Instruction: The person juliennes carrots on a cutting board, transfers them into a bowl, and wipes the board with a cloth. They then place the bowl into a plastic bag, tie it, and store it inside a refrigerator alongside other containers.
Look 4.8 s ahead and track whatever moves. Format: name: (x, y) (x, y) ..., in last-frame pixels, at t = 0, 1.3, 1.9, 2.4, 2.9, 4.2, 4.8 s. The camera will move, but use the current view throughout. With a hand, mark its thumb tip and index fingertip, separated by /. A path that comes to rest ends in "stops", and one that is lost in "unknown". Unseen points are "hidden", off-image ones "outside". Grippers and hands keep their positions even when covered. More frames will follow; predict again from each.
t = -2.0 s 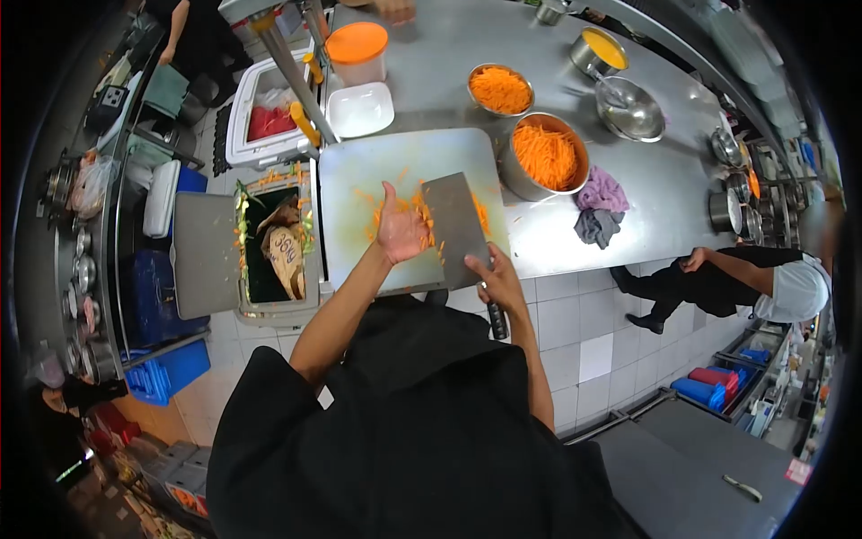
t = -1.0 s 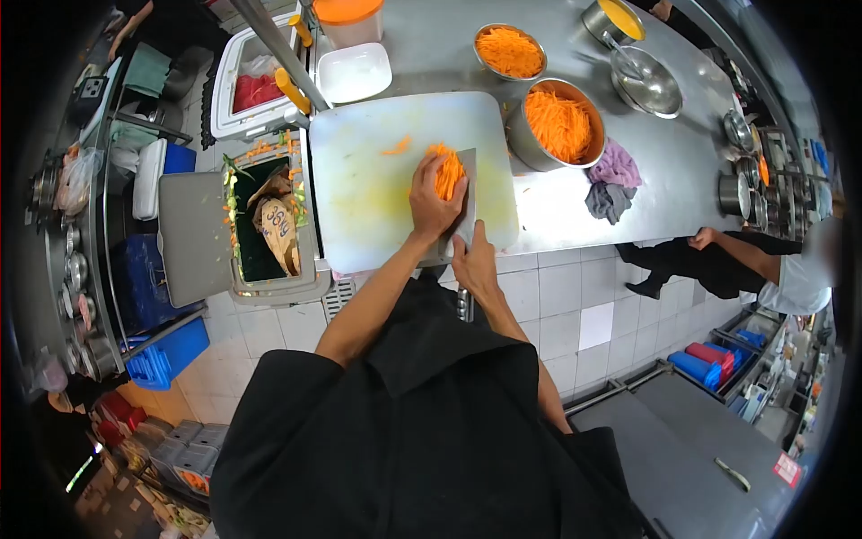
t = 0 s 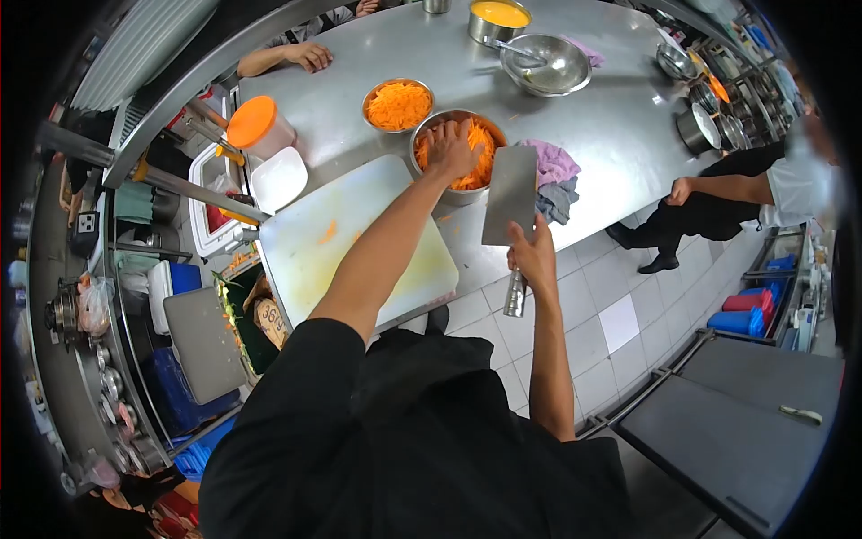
steel cleaver: (510, 199) (379, 247) (405, 270) (369, 294) (460, 197) (514, 164) (491, 201)
left hand: (486, 147)/(467, 117) (329, 239)/(316, 220) (350, 248)/(344, 225) (357, 260)/(340, 240) (461, 148)/(458, 126) (498, 181)/(480, 131) (509, 185)/(486, 136)
right hand: (512, 221)/(518, 217) (415, 276)/(402, 259) (421, 302)/(429, 298) (369, 314)/(379, 309) (445, 215)/(452, 217) (552, 182)/(553, 175) (501, 216)/(505, 217)

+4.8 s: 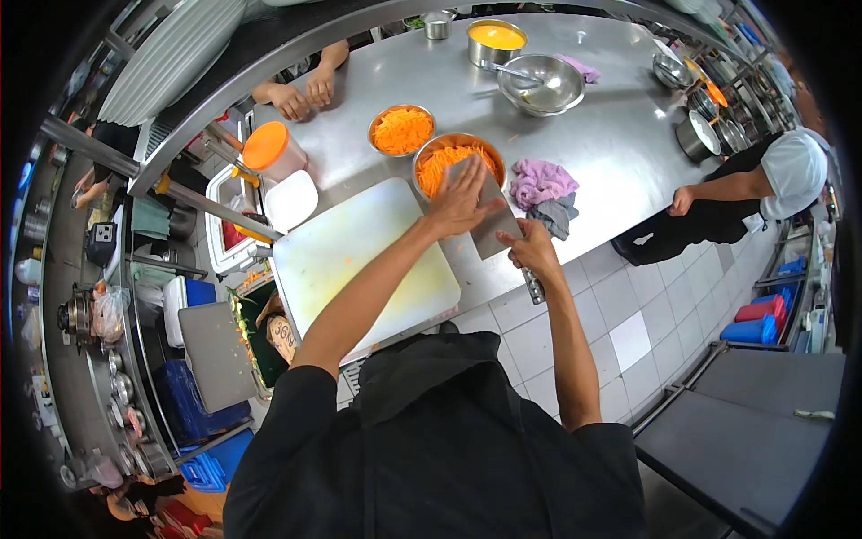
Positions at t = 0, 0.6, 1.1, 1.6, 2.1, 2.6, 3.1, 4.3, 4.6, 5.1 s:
steel cleaver: (488, 218) (506, 200) (468, 193) (426, 268) (268, 321) (252, 324) (256, 286) (273, 189) stops
small steel bowl of carrots: (401, 131) (401, 131) (401, 131) (401, 131) (401, 131) (401, 131) (401, 131) (402, 129) (437, 95) (623, 270)
left hand: (504, 202)/(481, 157) (456, 161)/(428, 138) (510, 235)/(514, 194) (287, 193)/(282, 188) (237, 388)/(246, 382) (227, 379)/(234, 374) (254, 325)/(266, 315) (389, 142)/(382, 150) (410, 112)/(404, 109) (593, 249)/(592, 245)
right hand: (498, 231)/(502, 233) (520, 228)/(522, 226) (516, 199)/(519, 202) (467, 287)/(468, 279) (289, 331)/(284, 319) (276, 342)/(280, 309) (272, 310)/(276, 291) (458, 180)/(450, 167) (535, 166)/(541, 151) (620, 301)/(624, 306)

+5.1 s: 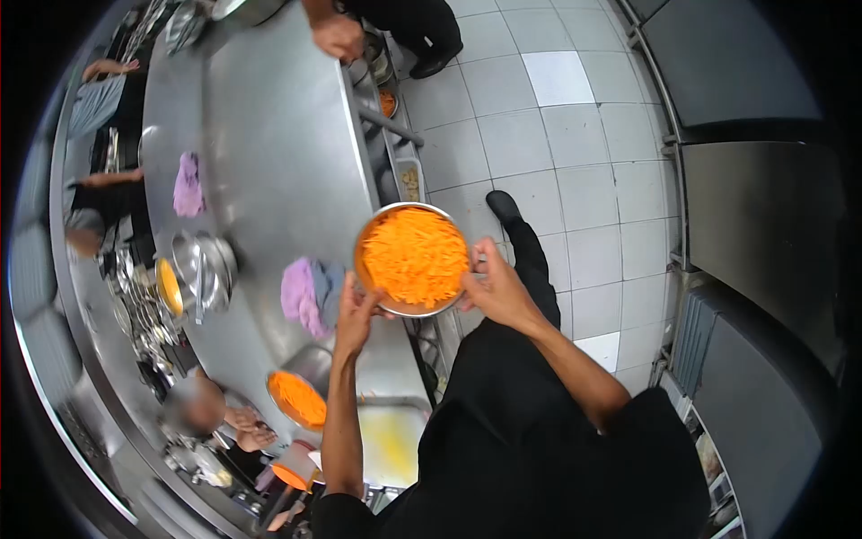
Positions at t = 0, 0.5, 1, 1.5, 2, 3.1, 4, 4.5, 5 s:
large steel pot of carrots: (302, 392) (302, 392) (302, 392) (302, 392) (302, 392) (307, 393) (618, 397) (682, 319) (689, 325)
small steel bowl of carrots: (412, 257) (483, 103) (419, 104) (382, 104) hidden hidden hidden hidden hidden
small steel bowl of carrots: (388, 104) (388, 104) (365, 105) hidden hidden hidden hidden hidden hidden
purple and grey cloths: (311, 295) (311, 295) (311, 295) (311, 295) (311, 295) (282, 216) (470, 419) (293, 329) (315, 408)
left hand: (379, 284)/(376, 274) (414, 105)/(415, 114) (374, 111)/(377, 109) (373, 111)/(382, 111) (501, 140)/(501, 147) (324, 415)/(331, 416) (642, 391)/(643, 392) (696, 315)/(697, 315) (702, 312)/(703, 311)
right hand: (460, 274)/(473, 258) (504, 120)/(510, 115) (435, 110)/(439, 104) (434, 131)/(434, 125) (518, 174)/(511, 167) (289, 236)/(260, 225) (450, 415)/(445, 419) (308, 350)/(281, 343) (318, 413)/(303, 419)

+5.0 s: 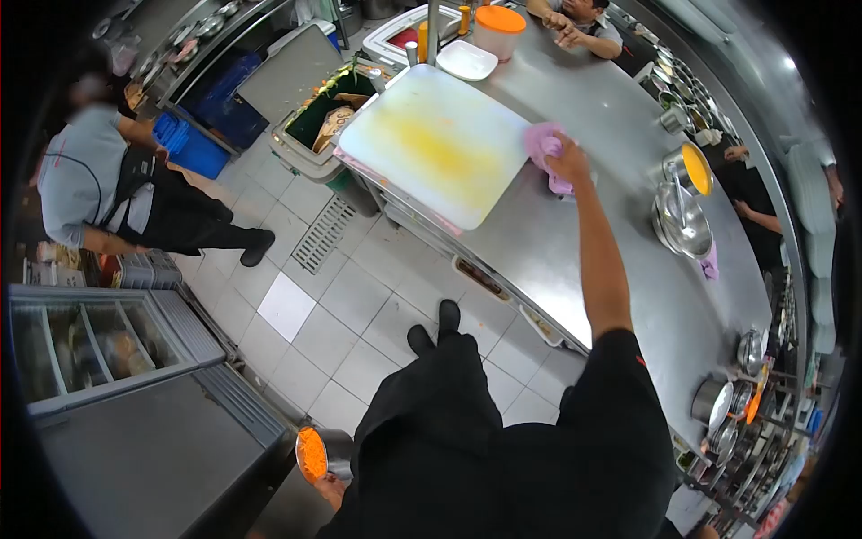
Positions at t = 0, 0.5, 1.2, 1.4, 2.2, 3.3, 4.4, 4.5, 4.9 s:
large steel pot of carrots: (322, 454) (348, 451) (305, 301) (323, 199) (442, 117) hidden hidden hidden hidden
purple and grey cloths: (550, 152) (510, 185) (493, 205) (516, 112) (548, 207) hidden hidden hidden hidden
left hand: (324, 469)/(325, 471) (343, 460)/(344, 461) (292, 325)/(291, 330) (295, 236)/(286, 235) (401, 120)/(395, 118) (48, 233)/(50, 220) (86, 283)/(89, 289) (80, 280)/(83, 284) (81, 267)/(85, 267)
right hand: (548, 153)/(553, 131) (508, 173)/(512, 150) (493, 200)/(481, 182) (503, 109)/(508, 92) (539, 219)/(551, 191) (203, 260)/(203, 253) (94, 271)/(98, 271) (100, 263)/(103, 261) (120, 234)/(126, 231)

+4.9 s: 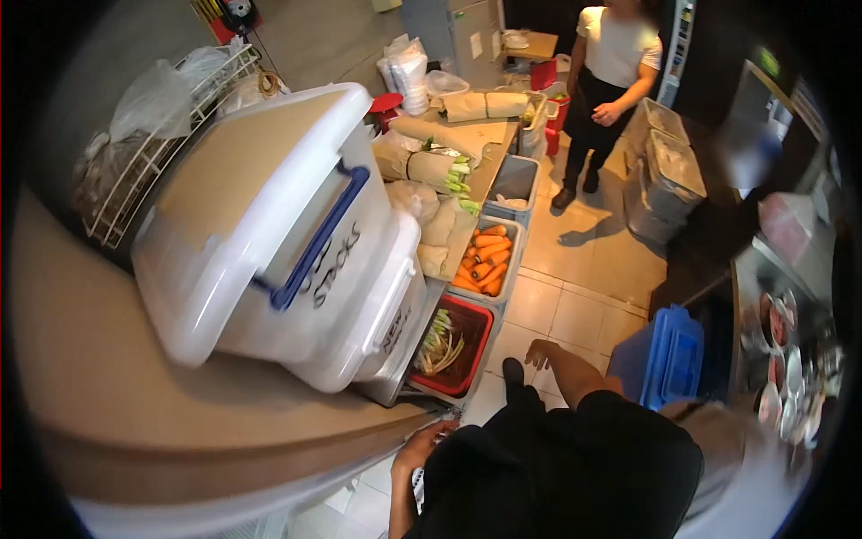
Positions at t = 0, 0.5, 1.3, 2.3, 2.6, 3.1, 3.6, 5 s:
clear plastic bag: hidden hidden (266, 142) (435, 239) (456, 523) outside outside hidden
left hand: (455, 435)/(456, 423) (462, 295)/(458, 290) (462, 291)/(454, 301) (434, 394)/(434, 381) (444, 534)/(423, 505) outside outside unknown
right hand: (521, 362)/(528, 360) (484, 243)/(484, 248) (272, 134)/(271, 135) (459, 276)/(444, 269) (464, 523)/(437, 533) outside outside unknown

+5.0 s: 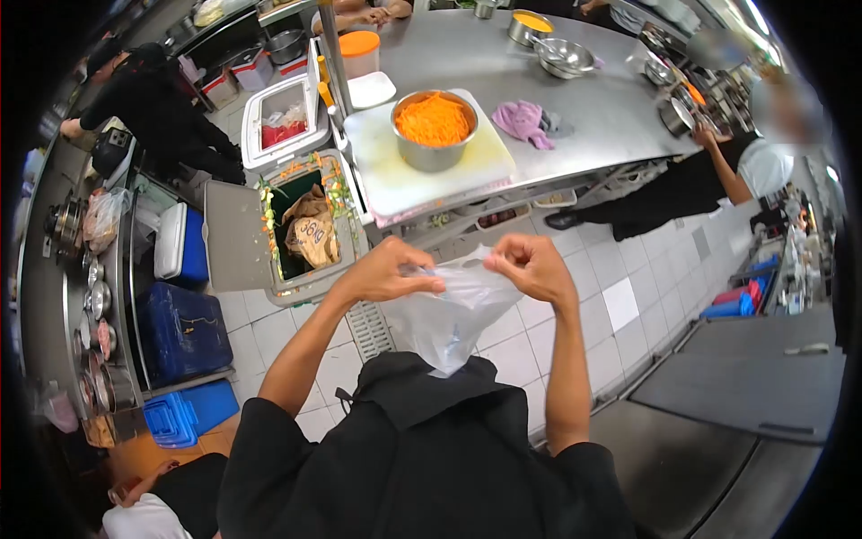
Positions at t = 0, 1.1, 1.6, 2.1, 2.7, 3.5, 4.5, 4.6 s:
clear plastic bag: (448, 307) (446, 137) (436, 125) (431, 112) (428, 114) (437, 128) (438, 116) (441, 118)
left hand: (442, 287)/(431, 281) (394, 108)/(396, 112) (382, 110)/(387, 117) (413, 84)/(425, 79) (416, 79)/(424, 89) (411, 86)/(410, 99) (439, 119)/(432, 97) (438, 121)/(433, 101)
right hand: (494, 243)/(500, 252) (456, 112)/(461, 109) (469, 108)/(470, 110) (442, 89)/(438, 82) (429, 85)/(425, 81) (436, 87)/(434, 93) (438, 129)/(435, 92) (441, 130)/(435, 98)

